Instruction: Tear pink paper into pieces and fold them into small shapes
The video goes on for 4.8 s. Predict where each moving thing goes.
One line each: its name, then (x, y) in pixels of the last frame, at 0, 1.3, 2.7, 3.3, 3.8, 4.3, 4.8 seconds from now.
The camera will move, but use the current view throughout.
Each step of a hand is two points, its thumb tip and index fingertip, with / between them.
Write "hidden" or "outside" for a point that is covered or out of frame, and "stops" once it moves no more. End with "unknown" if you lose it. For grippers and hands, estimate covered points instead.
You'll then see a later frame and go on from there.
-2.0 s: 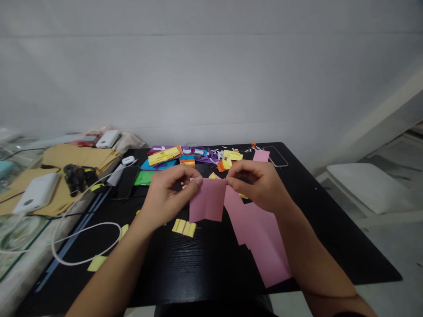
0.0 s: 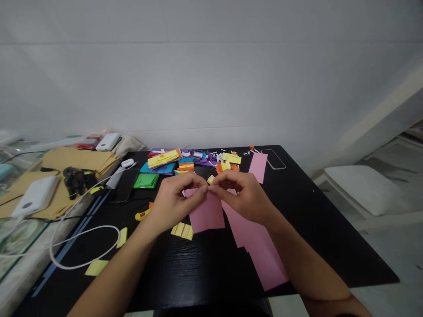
pink folded paper: (206, 210) (217, 208) (210, 202) (210, 178) (213, 192) (217, 209) (213, 213)
left hand: (205, 187)/(206, 191) (204, 188)/(206, 193) (196, 173)/(196, 178) (201, 178)/(186, 151) (194, 178)/(200, 168) (207, 196)/(206, 201) (209, 199)/(209, 204)
right hand: (208, 189)/(210, 189) (210, 190)/(211, 191) (220, 181)/(217, 175) (216, 178)/(222, 162) (213, 193)/(220, 180) (213, 203)/(214, 200) (212, 203)/(212, 204)

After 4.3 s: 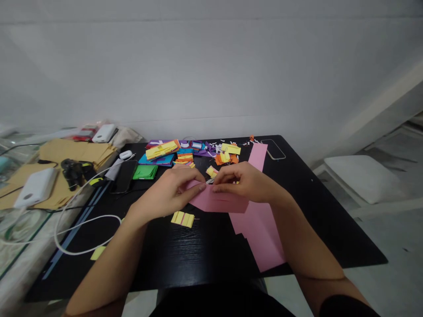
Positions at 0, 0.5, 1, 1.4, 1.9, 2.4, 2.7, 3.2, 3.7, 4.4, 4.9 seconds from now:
pink folded paper: (215, 197) (211, 201) (211, 204) (211, 202) (211, 202) (211, 199) (212, 201) (211, 252) (208, 249) (194, 250) (191, 252)
left hand: (205, 185)/(204, 189) (207, 188)/(207, 193) (206, 185)/(206, 191) (206, 186)/(206, 192) (207, 184)/(205, 189) (206, 179)/(206, 186) (208, 182)/(207, 188) (208, 240)/(212, 235) (214, 273)/(206, 237) (214, 271)/(206, 236) (212, 280)/(202, 238)
right hand: (211, 191)/(212, 189) (210, 191)/(210, 193) (210, 190)/(210, 190) (212, 190)/(210, 191) (210, 186)/(210, 189) (211, 184)/(211, 185) (213, 185)/(213, 187) (224, 250)/(210, 235) (215, 264)/(211, 234) (214, 270)/(214, 232) (211, 272)/(218, 229)

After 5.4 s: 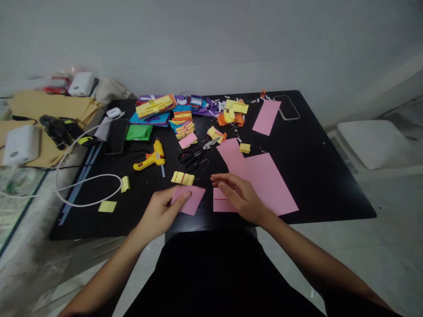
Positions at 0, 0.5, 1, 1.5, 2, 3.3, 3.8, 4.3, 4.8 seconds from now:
pink folded paper: (189, 199) (207, 165) (207, 162) (209, 161) (211, 163) (210, 162) (212, 157) (210, 159) (209, 160)
left hand: (189, 193)/(193, 199) (212, 160)/(213, 163) (209, 160)/(207, 163) (209, 160)/(205, 159) (201, 162)/(209, 162) (208, 161)/(203, 151) (195, 152)/(203, 157) (206, 158)/(203, 155) (204, 154)/(199, 149)
right hand: (218, 184)/(211, 178) (214, 154)/(216, 157) (211, 162)/(217, 164) (212, 163)/(212, 160) (219, 156)/(214, 157) (213, 161)/(213, 159) (224, 148)/(215, 156) (215, 160)/(218, 159) (212, 162)/(215, 158)

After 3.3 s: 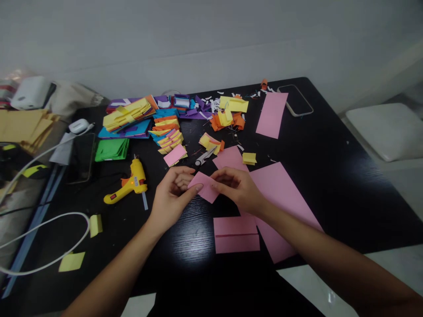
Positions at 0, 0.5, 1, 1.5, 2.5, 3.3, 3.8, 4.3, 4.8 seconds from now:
pink folded paper: (205, 187) (208, 182) (206, 183) (204, 184) (206, 191) (206, 186) (203, 188) (199, 195) (197, 200)
left hand: (202, 186)/(195, 173) (183, 178)/(195, 180) (200, 183)/(195, 177) (195, 178)/(189, 170) (202, 185)/(204, 183) (193, 190)/(195, 188) (202, 185)/(199, 186) (205, 189)/(205, 190) (205, 189)/(205, 190)
right hand: (210, 185)/(209, 181) (223, 171)/(212, 178) (211, 184)/(216, 180) (208, 187)/(212, 178) (211, 184)/(214, 183) (210, 183)/(213, 172) (207, 188)/(211, 180) (206, 190)/(207, 185) (206, 190)/(208, 188)

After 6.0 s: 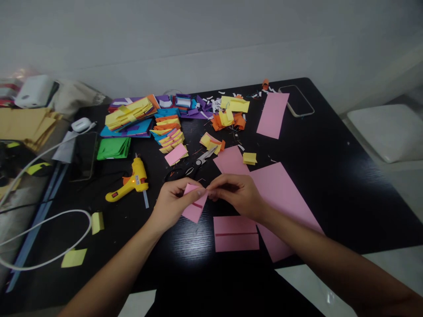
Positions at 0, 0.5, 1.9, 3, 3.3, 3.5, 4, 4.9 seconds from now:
pink folded paper: (194, 203) (194, 203) (195, 203) (201, 197) (201, 196) (200, 193) (207, 191) (210, 194)
left hand: (206, 189)/(204, 195) (205, 190)/(204, 195) (205, 190)/(205, 195) (199, 182)/(199, 190) (199, 181)/(199, 188) (200, 182)/(198, 189) (206, 186)/(205, 190) (205, 188)/(203, 190)
right hand: (207, 193)/(207, 191) (207, 195)/(206, 189) (207, 194)/(207, 191) (210, 187)/(214, 187) (211, 184)/(215, 185) (212, 182)/(216, 183) (206, 189)/(210, 186) (210, 183)/(213, 179)

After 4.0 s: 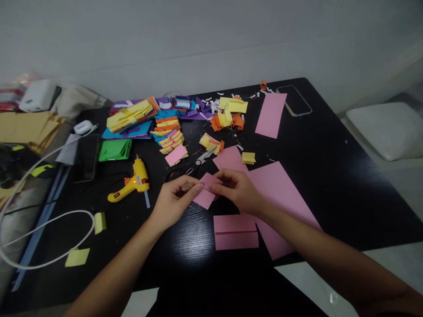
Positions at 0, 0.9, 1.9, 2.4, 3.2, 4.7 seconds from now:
pink folded paper: (207, 190) (210, 193) (208, 194) (207, 193) (207, 208) (204, 204)
right hand: (206, 188)/(210, 185) (210, 182)/(212, 179) (213, 177)/(213, 182) (209, 182)/(211, 182) (206, 197)/(207, 201) (207, 196)/(209, 199)

